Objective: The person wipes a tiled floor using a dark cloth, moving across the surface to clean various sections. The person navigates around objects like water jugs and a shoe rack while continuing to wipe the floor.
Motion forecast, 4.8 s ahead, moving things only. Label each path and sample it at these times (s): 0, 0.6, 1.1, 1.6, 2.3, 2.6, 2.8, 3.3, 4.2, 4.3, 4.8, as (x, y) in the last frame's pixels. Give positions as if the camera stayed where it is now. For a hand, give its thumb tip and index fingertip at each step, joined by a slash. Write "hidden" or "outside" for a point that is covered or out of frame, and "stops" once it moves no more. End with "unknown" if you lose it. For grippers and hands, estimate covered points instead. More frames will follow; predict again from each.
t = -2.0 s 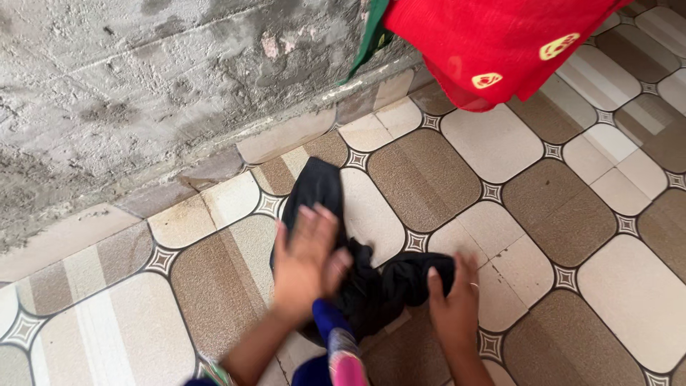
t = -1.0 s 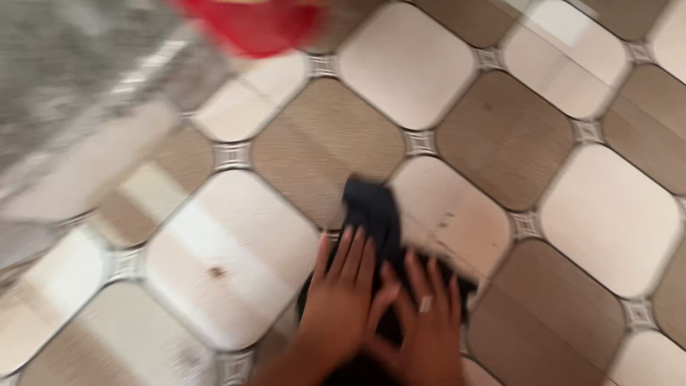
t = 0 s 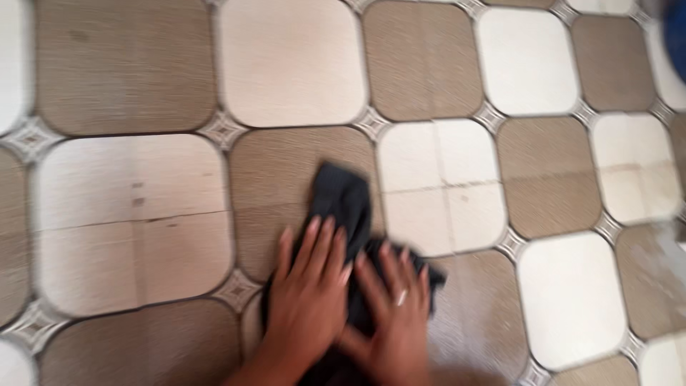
dark wiping cloth: (354, 279) (378, 182) (425, 271) (427, 279) (454, 226) (442, 237) (421, 304) (442, 294) (479, 320) (483, 315) (633, 342)
left hand: (346, 274)/(335, 237) (375, 145)/(365, 122) (419, 254)/(417, 220) (424, 263)/(417, 230) (446, 197)/(440, 168) (432, 215)/(426, 186) (405, 293)/(392, 260) unknown
right hand: (331, 326)/(363, 262) (357, 214)/(384, 143) (391, 307)/(436, 247) (398, 329)/(425, 245) (433, 263)/(460, 183) (423, 279)/(451, 203) (414, 349)/(420, 277) (425, 314)/(423, 268) (478, 325)/(494, 289) (478, 316)/(489, 276) (625, 325)/(645, 307)

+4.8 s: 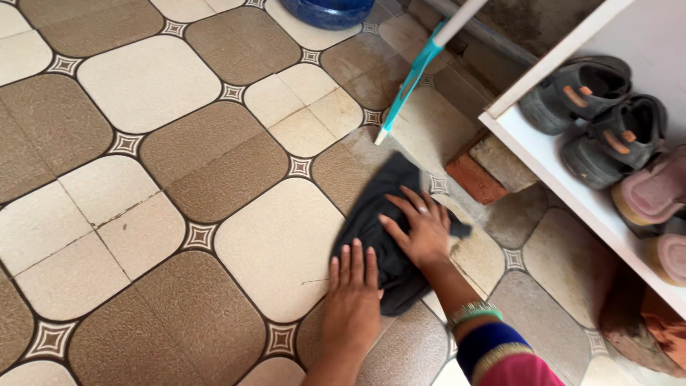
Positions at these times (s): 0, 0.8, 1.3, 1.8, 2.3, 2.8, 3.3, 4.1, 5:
dark wiping cloth: (388, 231) (327, 245) (294, 234) (167, 373) (157, 281) outside (158, 340) outside outside
left hand: (377, 288)/(367, 248) (334, 317)/(294, 262) (301, 295)/(246, 241) outside (144, 338)/(135, 280) outside (185, 381)/(147, 342) outside outside
right hand: (377, 222)/(387, 198) (312, 242)/(329, 213) (281, 219)/(304, 192) outside/(146, 339) (140, 268)/(144, 227) outside (161, 335)/(147, 302) outside outside/(156, 375)

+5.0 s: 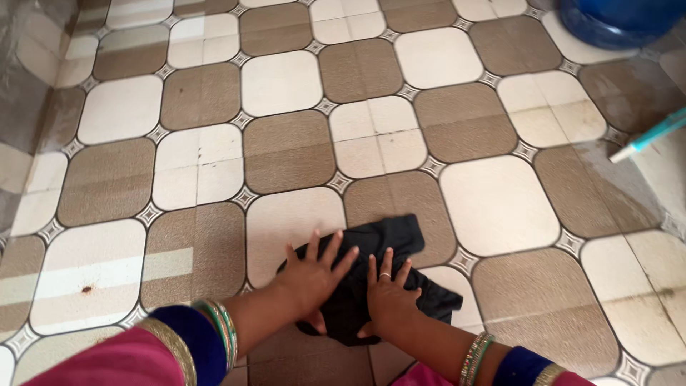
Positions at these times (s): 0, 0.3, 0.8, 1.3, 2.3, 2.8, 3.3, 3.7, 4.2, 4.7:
dark wiping cloth: (362, 279) (344, 268) (229, 192) (224, 314) (271, 233) (179, 330) (159, 260) (71, 321) (230, 299) (106, 314)
left hand: (316, 334)/(354, 250) (329, 346)/(337, 259) (241, 256)/(211, 190) outside/(206, 310) (253, 290)/(243, 224) (201, 368)/(151, 329) (153, 314)/(122, 259) (92, 362)/(28, 329) (216, 342)/(181, 316) (109, 359)/(58, 325)
right hand: (360, 340)/(373, 256) (364, 326)/(358, 250) (269, 228)/(225, 170) (250, 368)/(231, 297) (284, 272)/(292, 224) (220, 351)/(196, 308) (186, 291)/(182, 247) (115, 334)/(88, 305) (282, 295)/(251, 271) (150, 336)/(126, 301)

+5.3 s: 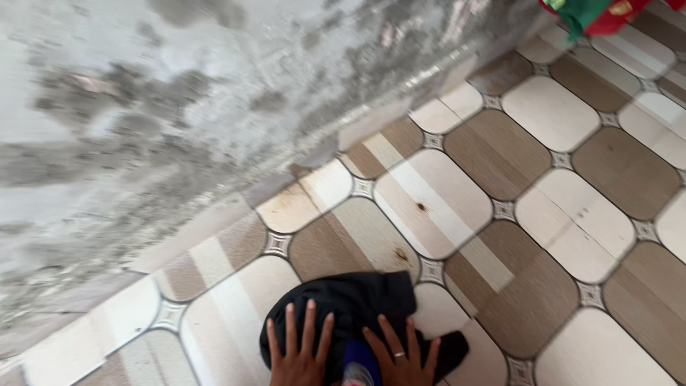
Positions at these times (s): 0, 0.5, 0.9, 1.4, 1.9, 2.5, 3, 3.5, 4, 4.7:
dark wiping cloth: (348, 322) (436, 238) (444, 366) (587, 319) outside outside outside outside outside outside
left hand: (340, 351)/(330, 308) (428, 277)/(424, 222) outside/(434, 347) (575, 364)/(583, 302) outside outside outside outside outside outside
right hand: (364, 353)/(368, 318) (434, 270)/(453, 245) outside/(468, 377) (585, 361)/(610, 341) outside outside outside outside outside outside

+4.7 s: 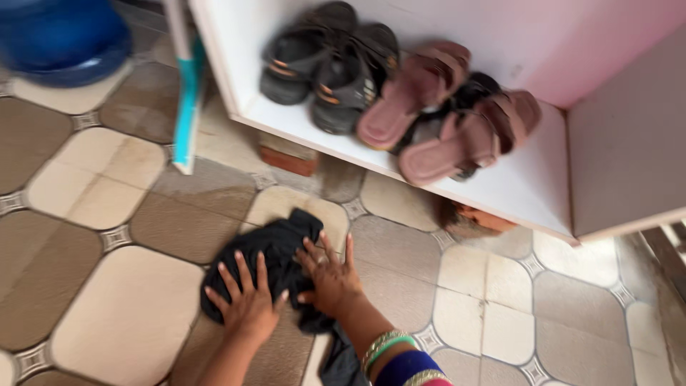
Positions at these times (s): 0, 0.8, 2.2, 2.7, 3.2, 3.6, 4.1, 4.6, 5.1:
dark wiping cloth: (281, 270) (406, 347) (417, 327) outside outside outside (524, 320) (440, 336) (458, 312)
left hand: (290, 293)/(261, 254) (397, 383)/(399, 333) (408, 359)/(404, 316) unknown
right hand: (304, 300)/(302, 251) (449, 366)/(432, 317) (436, 343)/(433, 298) outside outside/(387, 377) outside (541, 360)/(571, 336) (446, 368)/(464, 328) (406, 358)/(417, 311)

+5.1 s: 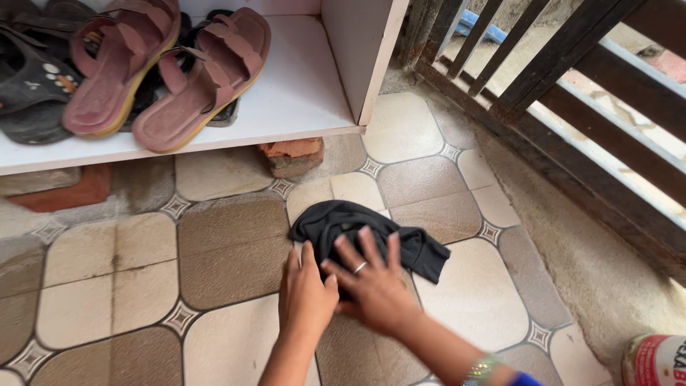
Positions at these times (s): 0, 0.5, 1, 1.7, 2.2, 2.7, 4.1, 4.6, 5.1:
dark wiping cloth: (362, 241) (388, 192) (397, 200) (465, 208) (331, 268) (453, 231) (455, 255) (430, 261) (341, 296)
left hand: (332, 275)/(303, 243) (382, 280)/(341, 226) (386, 268)/(355, 213) (385, 264)/(354, 208) (341, 254)/(326, 209) (319, 318)/(290, 274) (335, 324)/(313, 275) (356, 320)/(342, 285) (295, 291)/(264, 266)
right hand: (335, 310)/(326, 262) (358, 197)/(353, 174) (372, 206)/(363, 182) (448, 197)/(466, 179) (299, 293)/(293, 270) (430, 226)/(440, 203) (450, 271)/(436, 249) (414, 277)/(419, 246) (349, 319)/(328, 292)

